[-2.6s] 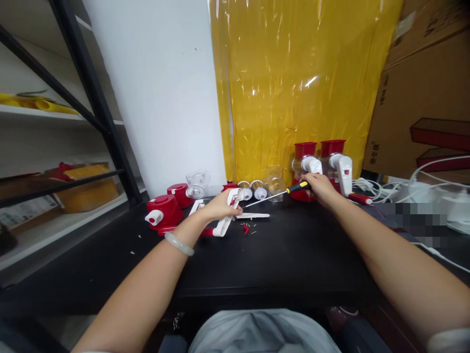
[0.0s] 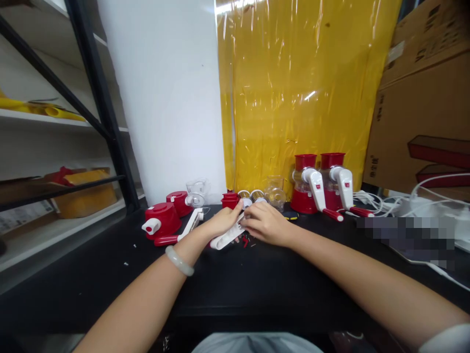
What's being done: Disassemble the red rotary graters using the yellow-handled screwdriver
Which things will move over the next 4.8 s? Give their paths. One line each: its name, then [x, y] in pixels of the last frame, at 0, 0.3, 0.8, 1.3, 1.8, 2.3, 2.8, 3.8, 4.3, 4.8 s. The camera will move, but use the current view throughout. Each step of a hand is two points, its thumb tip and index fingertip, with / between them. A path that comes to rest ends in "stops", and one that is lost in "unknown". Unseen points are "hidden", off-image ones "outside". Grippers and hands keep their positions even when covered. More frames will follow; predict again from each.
white crank arm with red grip: [230, 234] [232, 235] [244, 224] [243, 222] [244, 222] [243, 222] [243, 219] [245, 225] [245, 229] [247, 231]
left hand: [247, 202]/[244, 226] [252, 207]/[247, 226] [254, 236]/[253, 228] [250, 232]/[252, 225] [252, 231]/[251, 226] [246, 232]/[246, 228] [242, 231]/[243, 226] [245, 238]/[247, 232] [244, 241]/[248, 235] [245, 243]/[251, 236]
right hand: [245, 228]/[242, 226] [246, 226]/[245, 227] [255, 221]/[253, 219] [254, 220]/[254, 220] [253, 222]/[252, 218] [252, 223]/[252, 222] [256, 232]/[256, 233] [255, 227]/[248, 218] [254, 230]/[250, 227] [254, 231]/[253, 229]

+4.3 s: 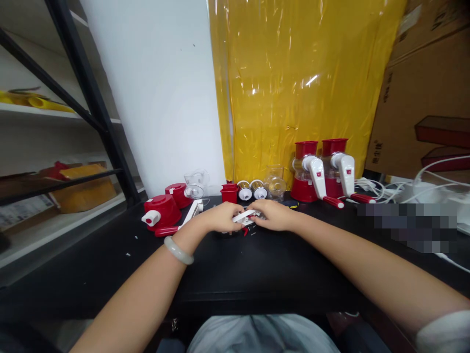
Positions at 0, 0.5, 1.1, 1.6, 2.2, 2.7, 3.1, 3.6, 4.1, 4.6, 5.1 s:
white crank arm with red grip: [244, 218] [245, 219] [247, 221] [248, 223] [248, 222] [248, 222] [246, 213] [224, 210] [227, 219] [229, 224] [229, 224]
white crank cover plate: hidden hidden hidden hidden hidden hidden hidden [249, 215] [254, 197] [246, 200] [239, 195]
left hand: [242, 229]/[247, 224] [244, 231]/[249, 224] [246, 233]/[252, 224] [247, 233]/[257, 221] [246, 231]/[256, 217] [250, 233]/[257, 204] [246, 222]/[249, 215] [232, 205]/[226, 206] [233, 214]/[230, 212] [242, 195]/[236, 204] [245, 192]/[243, 199]
right hand: [253, 219]/[249, 216] [252, 220]/[252, 218] [253, 224]/[248, 222] [255, 224]/[249, 222] [259, 229]/[247, 224] [254, 231]/[250, 225] [257, 194]/[255, 209] [262, 216]/[256, 217] [265, 202]/[265, 203] [251, 207]/[252, 206] [242, 212]/[244, 211]

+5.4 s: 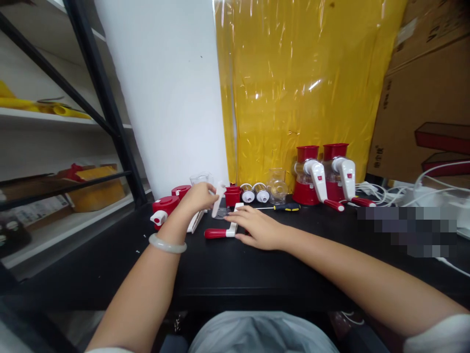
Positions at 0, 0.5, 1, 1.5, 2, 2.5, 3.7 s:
white crank arm with red grip: [234, 224] [234, 224] [234, 224] [234, 224] [235, 219] [229, 212] [195, 213]
white crank cover plate: [218, 201] [200, 221] [200, 219] [199, 221] hidden hidden [200, 220]
left hand: [218, 199]/[218, 196] [199, 222]/[201, 221] [200, 219]/[198, 215] [209, 214]/[202, 208] [240, 220]/[230, 219] [234, 211]/[225, 211] [197, 217]/[193, 213]
right hand: [237, 237]/[225, 220] [239, 243]/[229, 232] [240, 243]/[229, 233] [240, 243]/[229, 233] [242, 233]/[239, 234] stops

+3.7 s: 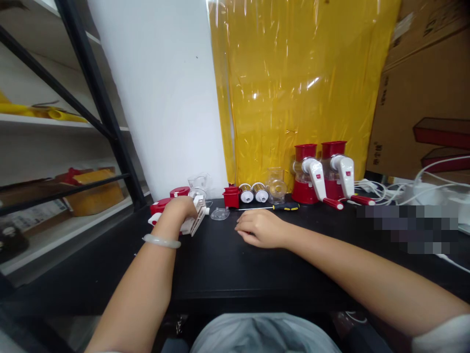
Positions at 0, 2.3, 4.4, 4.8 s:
left hand: [195, 219]/[192, 215] [200, 211]/[198, 205] [203, 197]/[190, 197] [218, 178]/[200, 168]

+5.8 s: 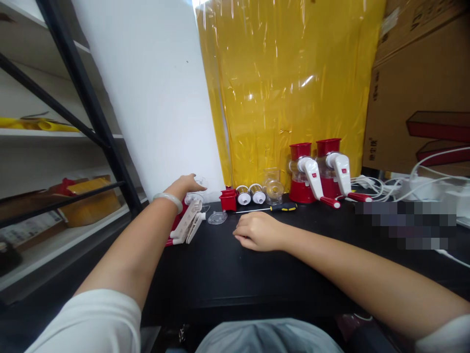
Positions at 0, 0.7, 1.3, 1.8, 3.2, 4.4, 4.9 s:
left hand: [205, 189]/[194, 175] [191, 220]/[181, 218] [194, 223]/[184, 229] unknown

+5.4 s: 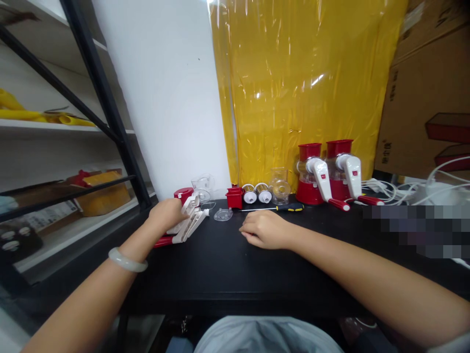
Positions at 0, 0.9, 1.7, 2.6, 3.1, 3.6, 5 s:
left hand: [191, 216]/[181, 215] [192, 217]/[182, 214] [197, 217]/[186, 213] [196, 218]/[186, 216] [190, 220]/[183, 213] [190, 220]/[182, 210] [193, 210]/[181, 202]

